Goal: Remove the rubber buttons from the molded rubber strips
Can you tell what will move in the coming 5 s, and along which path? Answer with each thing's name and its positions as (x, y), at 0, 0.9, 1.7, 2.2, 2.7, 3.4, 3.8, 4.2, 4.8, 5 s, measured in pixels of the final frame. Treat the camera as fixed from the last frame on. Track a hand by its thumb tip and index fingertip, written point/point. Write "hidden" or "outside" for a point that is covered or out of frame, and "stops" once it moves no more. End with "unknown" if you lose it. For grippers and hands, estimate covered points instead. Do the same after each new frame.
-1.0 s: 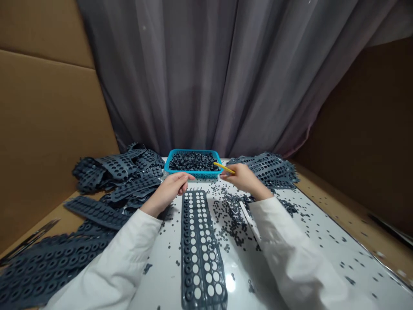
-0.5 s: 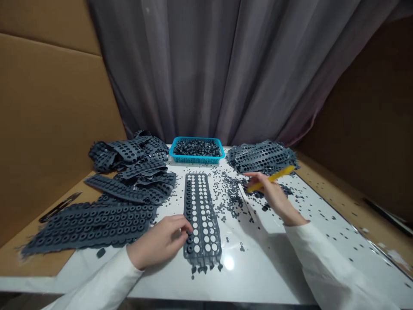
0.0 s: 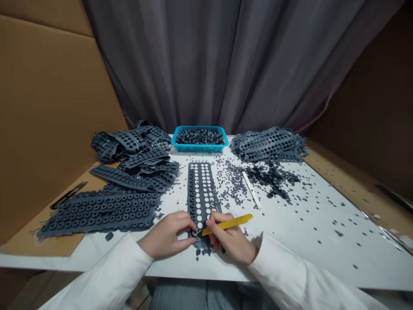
yellow craft knife: (226, 225) (219, 221) (223, 215) (221, 216) (225, 211) (221, 212) (225, 207) (226, 206) (222, 221) (225, 220)
first handful of dark rubber buttons: (194, 232) (196, 228) (186, 213) (182, 209) (177, 205) (176, 197) (175, 193) (190, 205) (199, 205) (198, 205)
left hand: (193, 238)/(195, 233) (194, 234)/(194, 239) (185, 216)/(193, 218) (195, 228)/(198, 229) (186, 203)/(189, 206) (196, 218)/(196, 223) (187, 191)/(186, 194) (192, 199)/(191, 203) (199, 197)/(208, 197) (199, 196)/(206, 201)
right hand: (208, 218)/(216, 234) (201, 218)/(211, 230) (202, 211)/(212, 225) (203, 212)/(211, 224) (205, 205)/(211, 220) (203, 207)/(210, 220) (205, 202)/(211, 216) (207, 199)/(210, 210) (202, 207)/(214, 205) (205, 204)/(216, 204)

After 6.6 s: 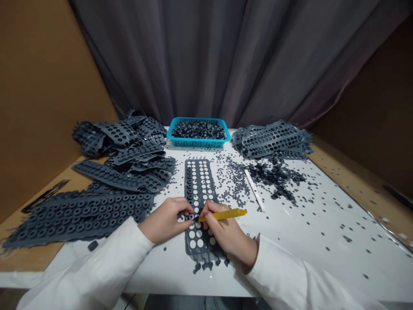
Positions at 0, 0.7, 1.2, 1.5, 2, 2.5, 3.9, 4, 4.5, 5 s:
yellow craft knife: (223, 215) (224, 214) (221, 213) (221, 213) (227, 210) (221, 207) (217, 195) stops
first handful of dark rubber buttons: (185, 214) (190, 217) (192, 218) (185, 209) (174, 195) (182, 205) (180, 201) (181, 201) (180, 186) (178, 169)
left hand: (191, 220)/(194, 217) (192, 221)/(197, 218) (192, 220)/(197, 218) (192, 218)/(191, 223) (186, 194)/(186, 196) (190, 207)/(194, 207) (189, 199)/(196, 203) (189, 200)/(196, 204) (193, 203)/(191, 206) (191, 167)/(189, 172)
right hand: (207, 211)/(206, 222) (207, 210)/(205, 221) (206, 211)/(206, 222) (207, 211)/(205, 221) (207, 207)/(204, 216) (205, 204)/(202, 212) (203, 195)/(201, 201) stops

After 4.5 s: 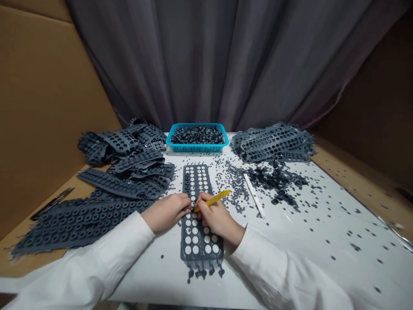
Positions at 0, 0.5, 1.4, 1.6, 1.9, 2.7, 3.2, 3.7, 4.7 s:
yellow craft knife: (212, 201) (213, 201) (209, 204) (210, 204) (212, 202) (212, 195) (209, 191) (210, 190) (208, 186)
first handful of dark rubber buttons: (176, 192) (174, 176) hidden hidden hidden hidden hidden hidden hidden
second handful of dark rubber buttons: hidden hidden hidden hidden hidden (187, 202) (190, 203) (168, 182) hidden
left hand: (190, 209)/(189, 212) (187, 173)/(185, 178) (198, 119)/(196, 118) (196, 117)/(194, 116) (189, 137)/(193, 136) (185, 204)/(188, 202) (187, 205)/(191, 206) (182, 184)/(183, 186) (187, 200)/(192, 199)
right hand: (201, 202)/(199, 208) (200, 201)/(199, 208) (197, 202)/(198, 208) (199, 201)/(198, 207) (199, 201)/(198, 207) (199, 195)/(198, 202) (198, 193)/(199, 200) (198, 192)/(198, 199) (198, 189)/(196, 195)

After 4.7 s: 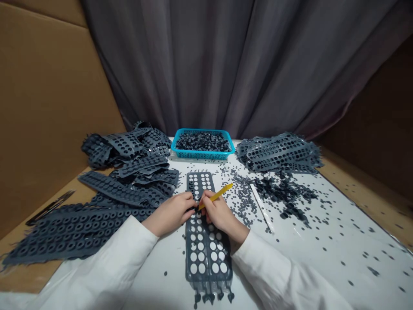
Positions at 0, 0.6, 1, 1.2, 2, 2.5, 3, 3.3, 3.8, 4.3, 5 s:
yellow craft knife: (216, 196) (217, 197) (216, 192) (212, 194) (217, 191) (211, 191) (214, 190) (214, 190) (219, 191) (217, 214) (277, 190)
second handful of dark rubber buttons: hidden (177, 191) (178, 194) (178, 193) (188, 202) (185, 199) (183, 195) (182, 193) (180, 193) (195, 197) (186, 198)
left hand: (193, 210)/(198, 210) (188, 191)/(189, 194) (179, 190)/(181, 190) (186, 192)/(186, 194) (190, 206)/(196, 203) (193, 205)/(196, 206) (193, 199)/(194, 203) (190, 193)/(192, 196) (194, 191)/(195, 195) (194, 192)/(198, 195) (183, 199)/(193, 189)
right hand: (204, 199)/(203, 206) (205, 199)/(203, 206) (203, 194)/(202, 200) (202, 195)/(201, 202) (203, 192)/(202, 199) (202, 194)/(201, 201) (204, 193)/(201, 200) (203, 193)/(202, 200) (205, 190)/(204, 197) (194, 201)/(202, 201) (262, 176)/(269, 177)

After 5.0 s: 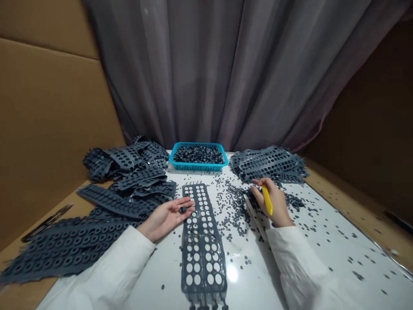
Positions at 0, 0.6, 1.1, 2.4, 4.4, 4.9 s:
yellow craft knife: (267, 199) (221, 199) (210, 198) (209, 197) (281, 187) (213, 190)
second handful of dark rubber buttons: (183, 209) (179, 198) (183, 207) (173, 193) (180, 204) (184, 203)
left hand: (181, 210)/(190, 200) (190, 199)/(190, 199) (188, 211)/(192, 208) (185, 191)/(185, 194) (186, 207)/(188, 205) (187, 207)/(192, 203)
right hand: (252, 187)/(259, 187) (208, 197)/(201, 201) (198, 201)/(195, 208) (198, 201)/(195, 209) (272, 189)/(277, 186) (202, 190)/(195, 193)

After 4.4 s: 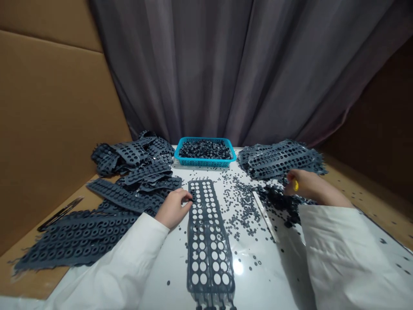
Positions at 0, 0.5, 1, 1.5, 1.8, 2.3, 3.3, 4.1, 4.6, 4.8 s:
yellow craft knife: (296, 184) (220, 186) (217, 191) (213, 189) (214, 189) (215, 189) (213, 201) (290, 184) (219, 184) (217, 187)
second handful of dark rubber buttons: (185, 200) (190, 199) (191, 200) (188, 194) (185, 191) (182, 186) (195, 193) (190, 196) stops
left hand: (192, 203)/(194, 201) (193, 203)/(198, 199) (192, 202)/(197, 198) (194, 202)/(199, 201) (195, 200)/(196, 203) (191, 187)/(192, 189) (194, 186)/(199, 190) (195, 198)/(198, 195) stops
right hand: (285, 187)/(290, 183) (208, 186)/(201, 190) (205, 194)/(200, 199) (203, 193)/(200, 200) (204, 193)/(200, 199) (203, 193)/(200, 199) (197, 195)/(206, 191) (283, 186)/(286, 180) (210, 181)/(202, 187) (208, 187)/(203, 192)

